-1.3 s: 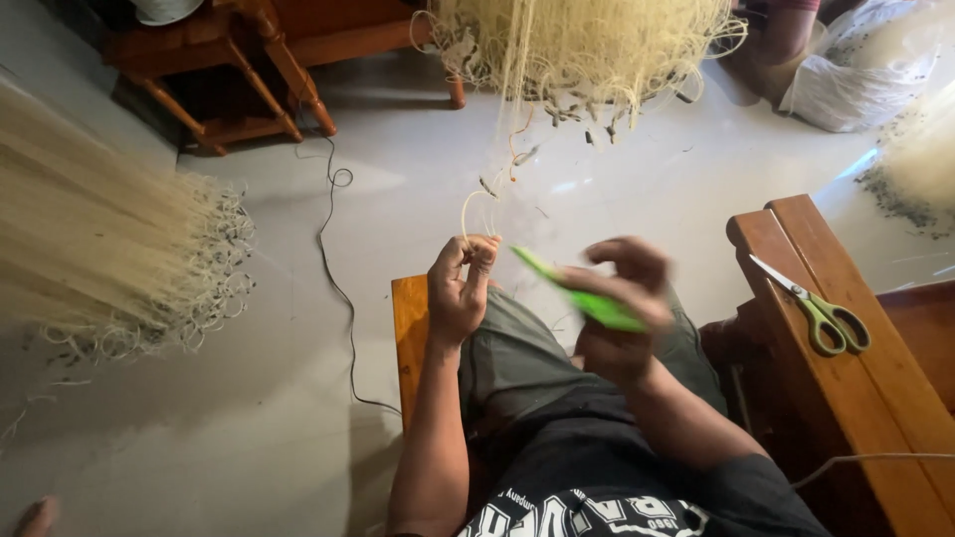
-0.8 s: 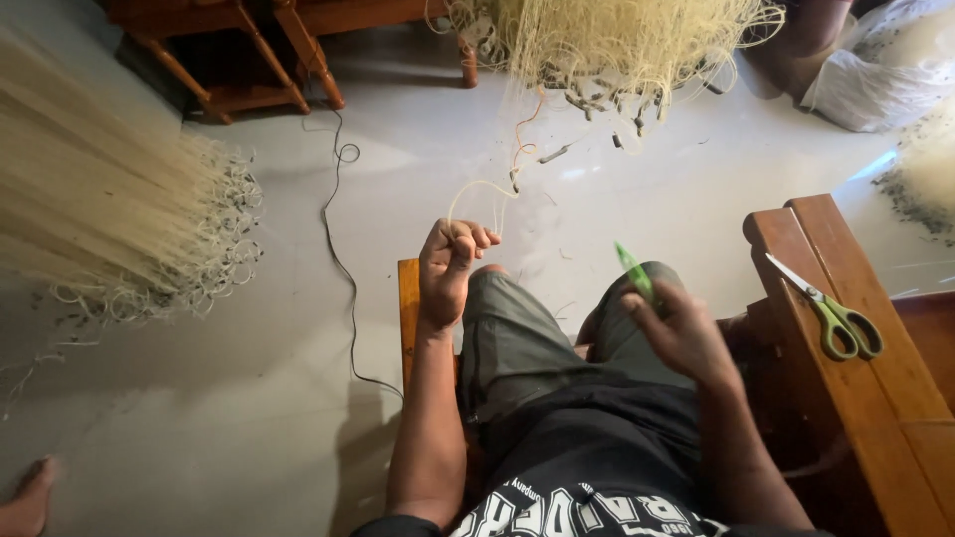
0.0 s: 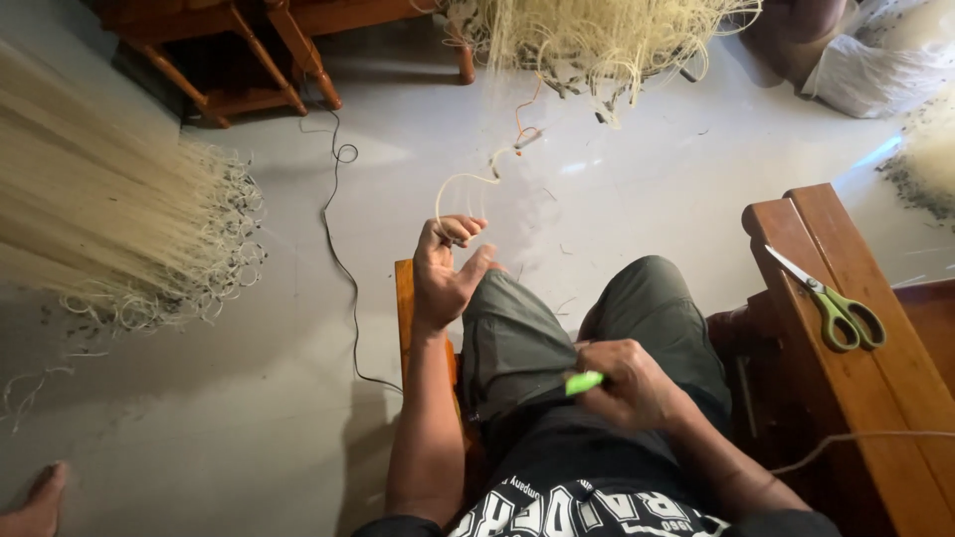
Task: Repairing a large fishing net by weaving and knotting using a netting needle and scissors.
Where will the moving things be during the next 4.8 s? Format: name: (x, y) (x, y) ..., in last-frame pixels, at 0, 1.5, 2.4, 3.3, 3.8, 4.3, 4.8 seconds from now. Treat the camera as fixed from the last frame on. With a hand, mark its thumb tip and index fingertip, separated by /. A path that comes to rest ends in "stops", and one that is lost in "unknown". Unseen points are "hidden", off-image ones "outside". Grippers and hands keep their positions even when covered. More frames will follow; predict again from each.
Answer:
green netting needle: (585, 382) (615, 305) (550, 339) (532, 218) (489, 270) (668, 233) (592, 308)
left hand: (496, 247)/(469, 243) (489, 236)/(484, 243) (476, 237)/(454, 251) (442, 230)/(452, 257) (484, 237)/(489, 253) (464, 233)/(473, 251) (505, 245)/(478, 261)
right hand: (570, 384)/(588, 391) (589, 300)/(578, 306) (552, 354)/(569, 363) (527, 214)/(536, 207) (494, 270)/(493, 234) (666, 250)/(639, 255) (581, 322)/(582, 338)

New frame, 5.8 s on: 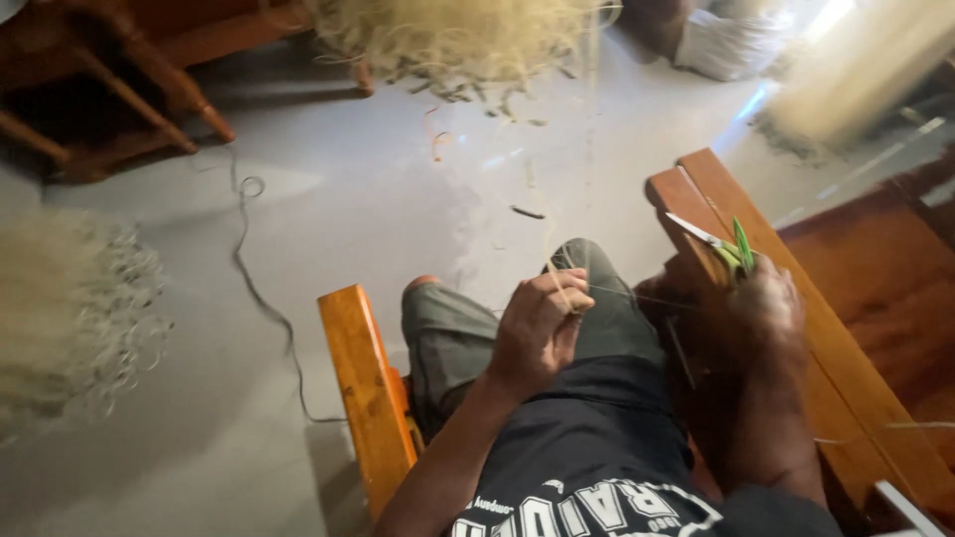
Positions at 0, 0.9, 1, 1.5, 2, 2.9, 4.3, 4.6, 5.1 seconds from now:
green netting needle: (743, 251) (735, 256) (734, 254) (718, 255) (725, 232) (615, 286) (605, 267) (593, 226) (608, 226)
green-handled scissors: (722, 249) (729, 249) (727, 245) (710, 262) (699, 217) (584, 272) (581, 257) (575, 209) (591, 232)
pale yellow fishing net with weights: (470, 51) (465, 35) (463, 32) (446, 38) (417, 66) (448, 59) (473, 29) (460, 33) (457, 37)
left hand: (586, 307)/(591, 302) (554, 298)/(552, 293) (558, 303)/(555, 294) (577, 534)/(622, 398) (527, 493)/(594, 473) (484, 313)/(481, 307) (484, 273)/(485, 272) (491, 255)/(503, 266) (409, 237)/(413, 224)
right hand: (730, 275)/(749, 274) (734, 271)/(740, 260) (733, 275)/(742, 259) (706, 278)/(727, 272) (752, 229)/(781, 200) (591, 275)/(591, 244) (560, 270)/(569, 230) (535, 231)/(540, 200) (538, 247)/(554, 225)

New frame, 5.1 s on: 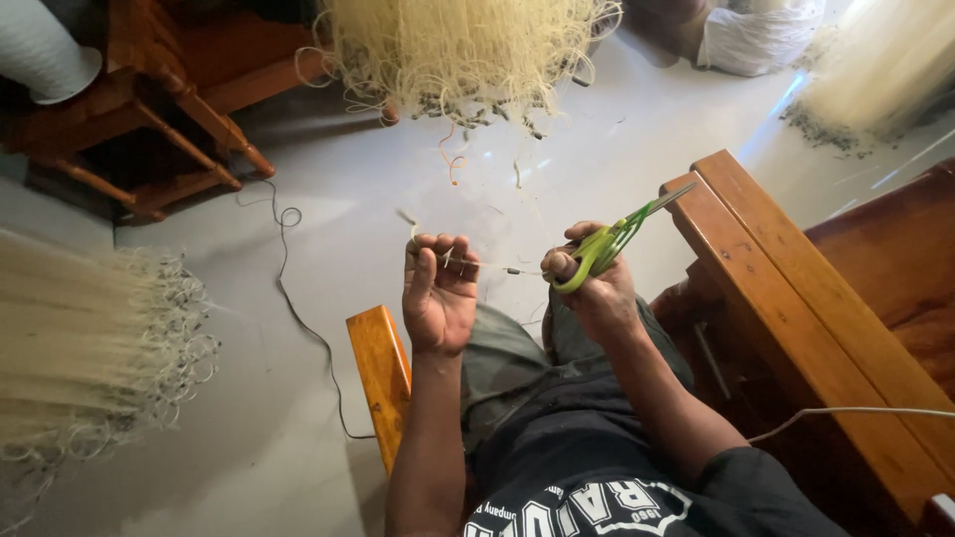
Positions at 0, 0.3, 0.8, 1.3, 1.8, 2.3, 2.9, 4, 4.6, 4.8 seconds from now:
green netting needle: (624, 233) (620, 231) (570, 220) (525, 232) (547, 244) (547, 252) (539, 253) (551, 255) (560, 255) (563, 254)
green-handled scissors: (606, 240) (603, 238) (560, 222) (515, 239) (537, 243) (539, 252) (531, 253) (544, 254) stops
pale yellow fishing net with weights: (463, 63) (465, 64) (464, 61) (467, 67) (459, 83) (454, 96) (450, 101) (460, 91) stops
left hand: (428, 254)/(431, 242) (436, 266)/(439, 262) (445, 281)/(448, 267) (405, 275)/(425, 280) (435, 278)/(441, 277) (435, 282)/(446, 284) (469, 283)/(440, 282) (472, 287)/(447, 283) (478, 286)/(455, 283) (481, 290)/(456, 287)
right hand: (554, 257)/(570, 235) (552, 245)/(568, 228) (510, 235)/(529, 215) (477, 250)/(488, 238) (489, 265)/(507, 241) (489, 268)/(505, 249) (481, 273)/(496, 253) (490, 270)/(507, 252) (502, 265)/(516, 253) (504, 264)/(519, 254)

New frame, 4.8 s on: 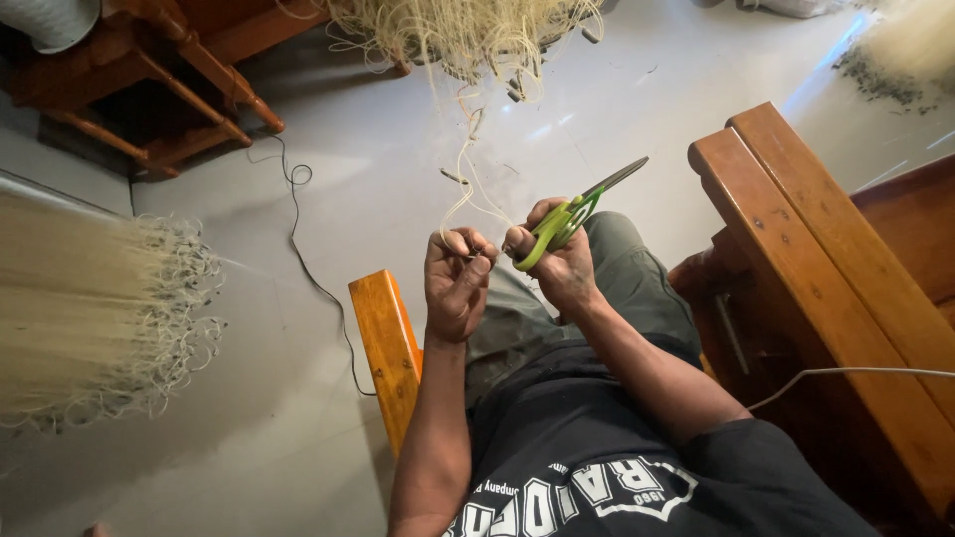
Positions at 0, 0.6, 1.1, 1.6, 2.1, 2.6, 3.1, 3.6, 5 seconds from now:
green netting needle: (575, 219) (570, 228) (579, 221) (559, 270) (550, 285) (550, 282) (558, 272) (558, 269) (550, 261)
green-handled scissors: (561, 219) (558, 226) (564, 223) (550, 253) (536, 259) (536, 257) (541, 258) (544, 252) (537, 244)
pale yellow fishing net with weights: (466, 36) (460, 42) (464, 44) (463, 44) (464, 51) (464, 52) (454, 55) (453, 51) (469, 30)
left hand: (485, 257)/(459, 254) (487, 264)/(463, 259) (503, 260)/(460, 253) (479, 246)/(440, 247) (476, 239)/(442, 248) (477, 239)/(445, 248) (461, 240)/(437, 245) (457, 241)/(444, 242) (465, 247)/(467, 244)
right hand: (510, 230)/(527, 219) (505, 238)/(526, 226) (507, 234)/(527, 222) (527, 289)/(531, 231) (564, 291)/(530, 240) (571, 290)/(532, 234) (556, 288)/(530, 234) (560, 279)/(534, 227) (558, 263)/(532, 219)

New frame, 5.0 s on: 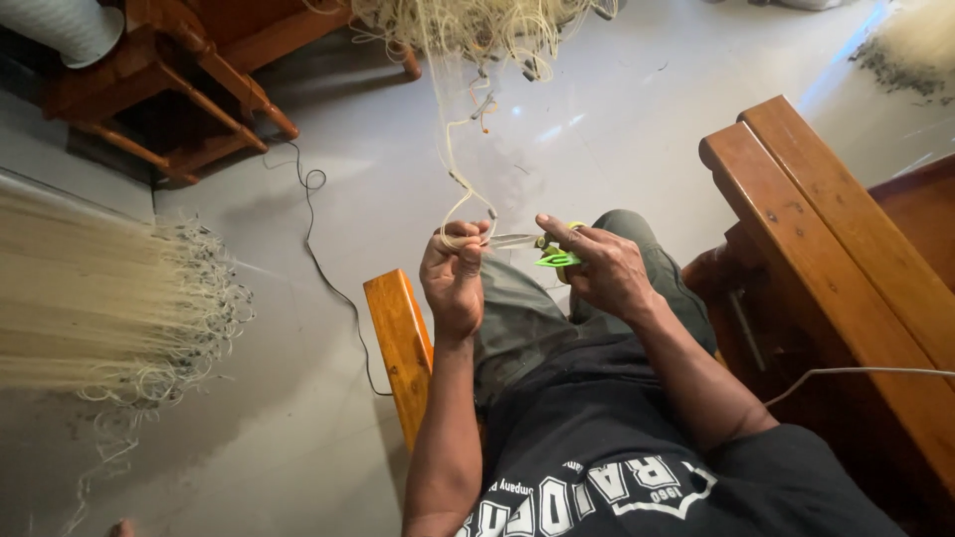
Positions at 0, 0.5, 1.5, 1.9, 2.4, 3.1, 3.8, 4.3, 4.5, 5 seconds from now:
green netting needle: (560, 260) (561, 263) (558, 264) (558, 265) (560, 268) (557, 210) (577, 216) (593, 205) (696, 184) (856, 201)
green-handled scissors: (546, 243) (565, 246) (559, 242) (561, 243) (561, 243) (555, 200) (570, 216) (601, 206) (692, 178) (836, 215)
pale yellow fishing net with weights: (475, 33) (478, 6) (482, 22) (482, 20) (482, 21) (482, 27) (467, 37) (466, 33) (460, 33) (462, 25)
left hand: (474, 247)/(476, 244) (452, 234)/(438, 229) (491, 250)/(466, 245) (498, 252)/(471, 251) (496, 253)/(469, 253) (465, 262)/(443, 235) (447, 252)/(465, 260) (464, 263)/(439, 261) (459, 265)/(431, 263) (439, 268)/(413, 275)
right hand: (568, 262)/(541, 218) (558, 267)/(541, 222) (551, 257)/(542, 221) (554, 255)/(545, 220) (552, 257)/(545, 220) (503, 231)/(506, 191) (510, 231)/(523, 208) (543, 231)/(563, 188) (670, 209)/(704, 177) (830, 226)/(852, 225)

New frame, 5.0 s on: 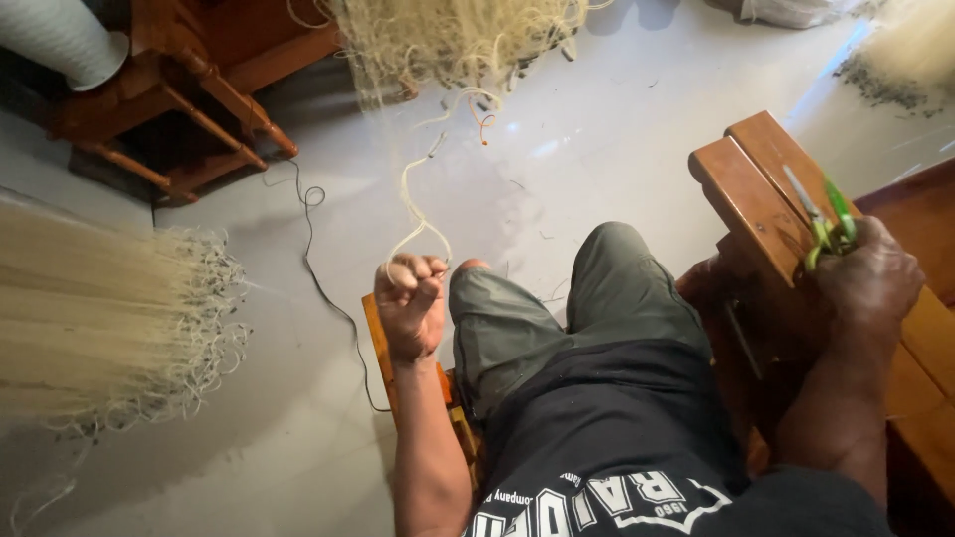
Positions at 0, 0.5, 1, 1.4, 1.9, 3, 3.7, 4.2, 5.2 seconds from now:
green netting needle: (842, 213) (807, 229) (682, 221) (525, 211) (645, 148) (852, 140) (919, 161) (648, 181) (572, 221)
green-handled scissors: (818, 227) (791, 238) (864, 294) stops
pale yellow fishing net with weights: (455, 51) (452, 25) outside outside (465, 4) (471, 17) (475, 22) stops
left hand: (436, 282)/(410, 290) (449, 285)/(428, 287) (514, 277)/(489, 268) (571, 291)/(529, 261) (508, 241)/(468, 260) (459, 248)/(425, 269) (465, 248)/(429, 266) (507, 253)/(472, 273) (513, 257)/(480, 270)
right hand: (818, 238)/(839, 236) (812, 298)/(817, 247) (693, 225)/(679, 200) (556, 223)/(553, 251) (658, 149)/(618, 162) (874, 155)/(807, 147) outside/(906, 139) (626, 206)/(630, 180) (543, 238)/(542, 231)

